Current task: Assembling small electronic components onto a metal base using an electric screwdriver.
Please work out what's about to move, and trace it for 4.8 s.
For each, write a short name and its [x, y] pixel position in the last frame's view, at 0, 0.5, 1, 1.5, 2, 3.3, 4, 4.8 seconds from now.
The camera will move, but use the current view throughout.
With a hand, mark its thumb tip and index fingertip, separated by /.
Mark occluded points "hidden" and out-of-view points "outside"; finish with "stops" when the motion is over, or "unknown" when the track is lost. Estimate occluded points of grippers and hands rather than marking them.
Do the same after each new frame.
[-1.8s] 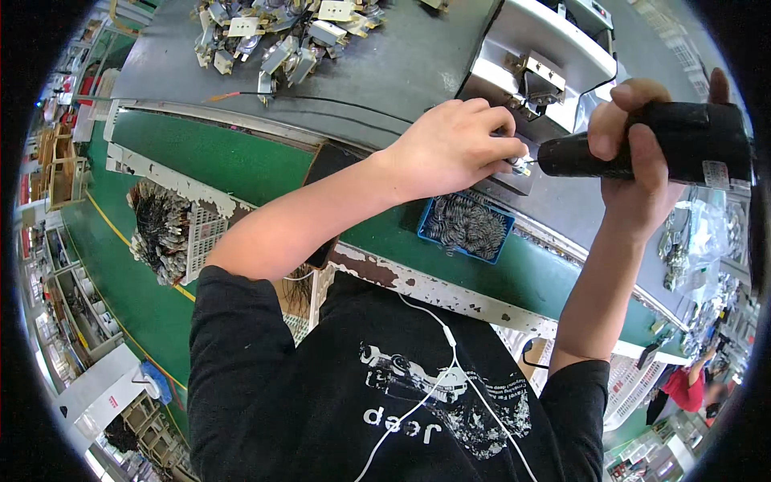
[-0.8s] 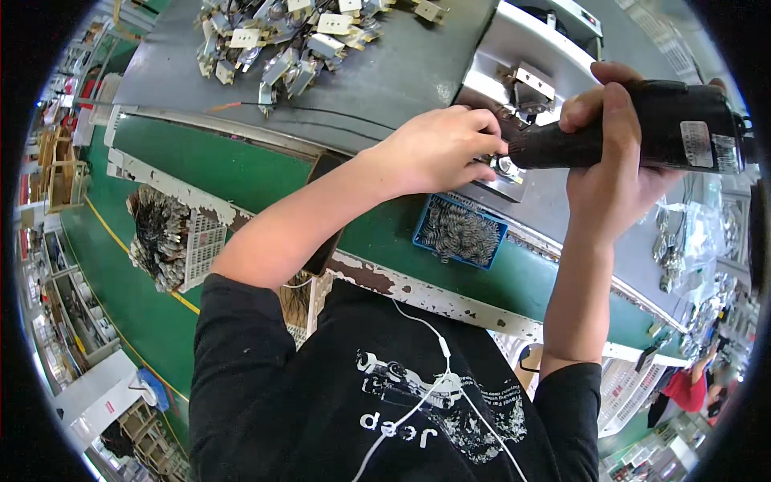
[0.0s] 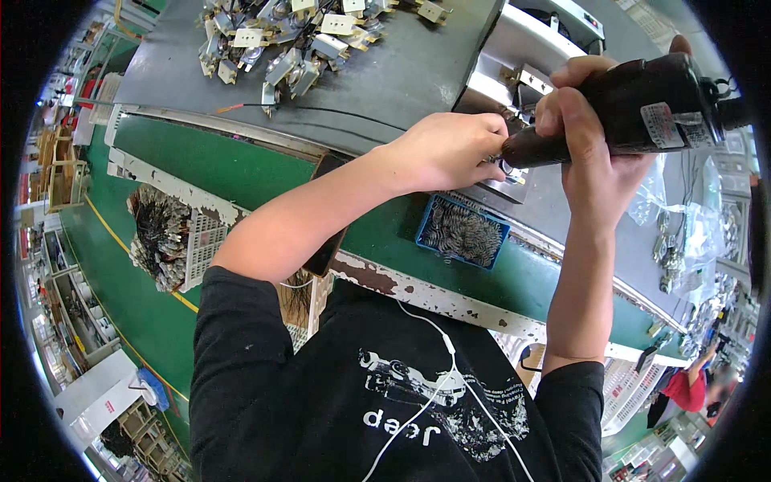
black electric screwdriver: [620, 114] [656, 129] [648, 91] stops
metal component with thin black wire: [506, 167] [504, 138] [476, 147] [484, 152] [466, 120] [475, 142] [490, 151] [481, 152]
left hand: [499, 177]/[495, 154] [490, 152]/[503, 127] [459, 159]/[479, 133] [468, 166]/[484, 138] [452, 137]/[462, 106] [458, 156]/[478, 129] [461, 160]/[484, 133] [459, 163]/[483, 135]
right hand: [571, 97]/[591, 60] [672, 74]/[708, 78] [541, 185]/[524, 168] [591, 169]/[594, 145] [576, 129]/[582, 127] [577, 138]/[581, 118] [580, 151]/[587, 146] [577, 150]/[587, 158]

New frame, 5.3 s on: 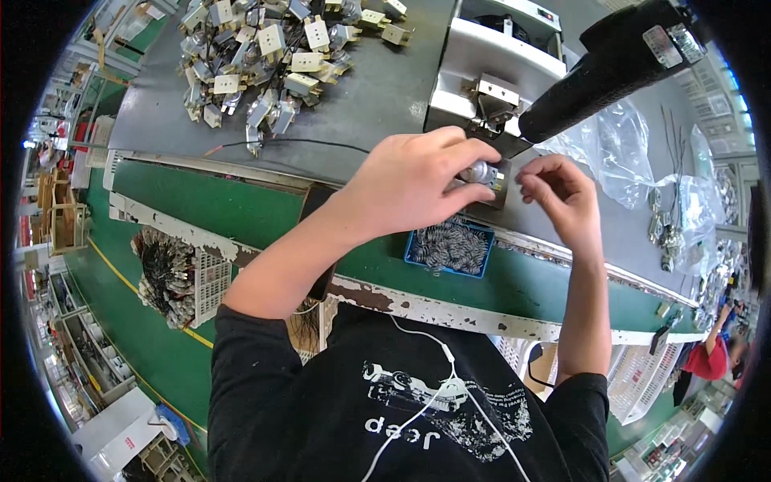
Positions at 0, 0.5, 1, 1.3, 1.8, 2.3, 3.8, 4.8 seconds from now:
black electric screwdriver: [608, 75] [608, 75] [608, 75] [608, 75] [608, 75] [608, 75] [631, 121] [597, 133]
metal component with thin black wire: [477, 172] [471, 184] [466, 203] [474, 212] [456, 193] [463, 187] [491, 176] [491, 176]
left hand: [481, 195]/[488, 161] [476, 195]/[482, 175] [448, 211]/[474, 193] [453, 218]/[477, 195] [449, 214]/[462, 172] [456, 209]/[456, 175] [477, 186]/[484, 166] [478, 187]/[485, 165]
right hand: [528, 179]/[528, 174] [506, 186]/[505, 181] [565, 157]/[569, 150] [508, 197]/[508, 178] [502, 182]/[498, 167] [498, 184]/[496, 171] [628, 92]/[640, 54] [588, 96]/[618, 52]

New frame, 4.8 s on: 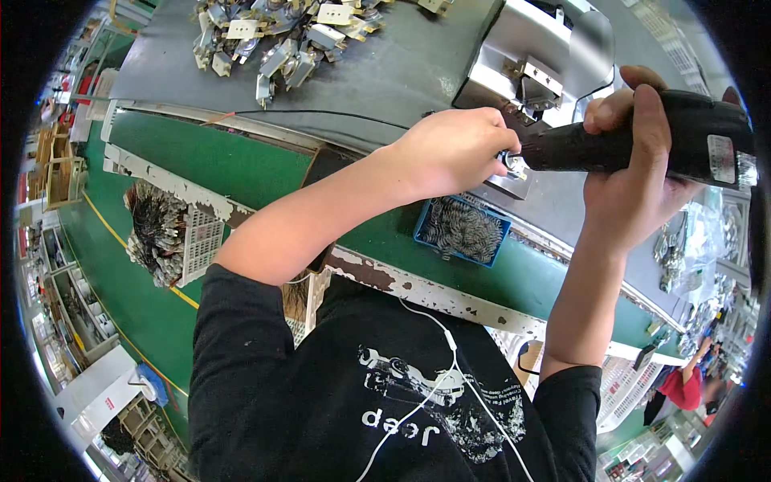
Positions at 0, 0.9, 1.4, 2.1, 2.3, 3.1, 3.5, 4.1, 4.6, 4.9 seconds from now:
black electric screwdriver: [638, 141] [630, 139] [629, 139] [629, 143] [629, 143] [625, 127] [619, 111] [617, 105] [664, 156] [669, 111]
right hand: [641, 102]/[672, 68] [615, 95]/[691, 67] [621, 114]/[661, 53] [635, 116]/[697, 70] [634, 114]/[694, 68] [606, 85]/[669, 43] [582, 67]/[655, 24] [567, 69]/[648, 21] [728, 136]/[691, 76] [687, 62]/[682, 50]

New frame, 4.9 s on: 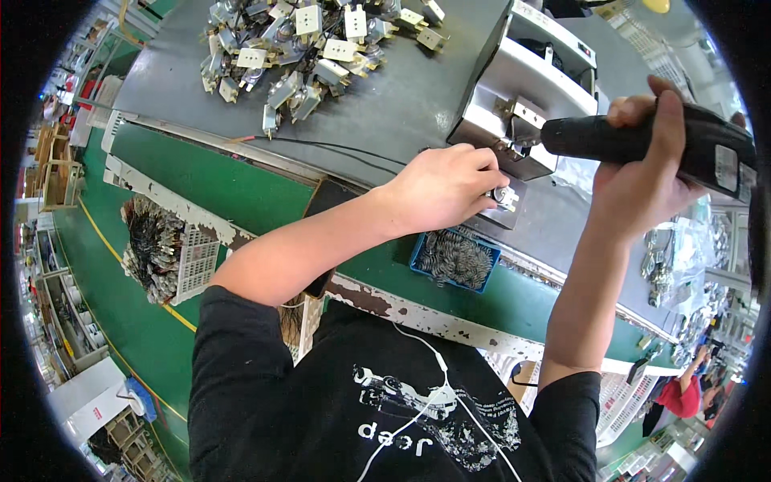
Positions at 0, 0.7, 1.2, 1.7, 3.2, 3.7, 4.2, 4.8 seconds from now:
black electric screwdriver: [651, 142] [630, 110] [622, 92] [636, 174] [640, 199] [636, 183] [633, 173] [658, 165]
left hand: [488, 204]/[499, 186] [489, 202]/[500, 184] [486, 206]/[498, 187] [491, 205]/[499, 185] [486, 218]/[499, 203] [227, 133]/[222, 113] [217, 270]/[199, 261] [362, 30]/[342, 11]
right hand: [668, 97]/[664, 85] [610, 56]/[681, 54] [601, 55]/[613, 28] [616, 134]/[683, 108] [663, 169]/[642, 119] unknown

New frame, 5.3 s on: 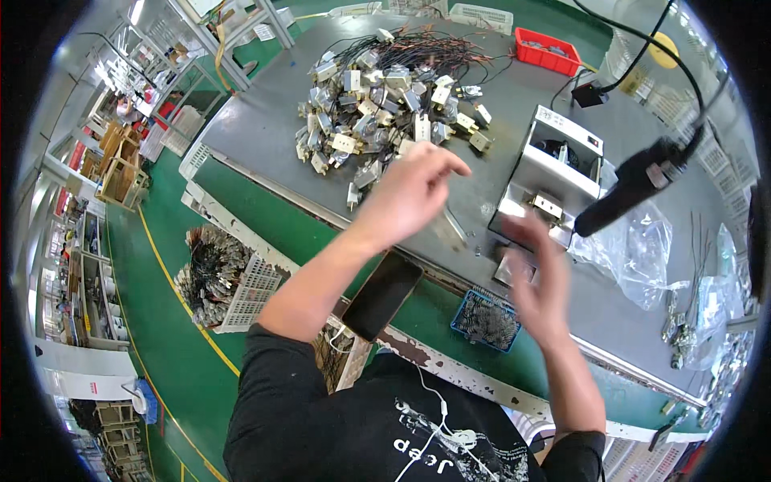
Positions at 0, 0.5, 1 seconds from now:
metal component with thin black wire: [451, 229] [496, 260] [541, 293]
left hand: [439, 178]/[457, 168] [442, 191]/[462, 177] [451, 230]/[479, 227]
right hand: [511, 258]/[524, 209] [468, 248]/[454, 205] [527, 305]/[533, 293]

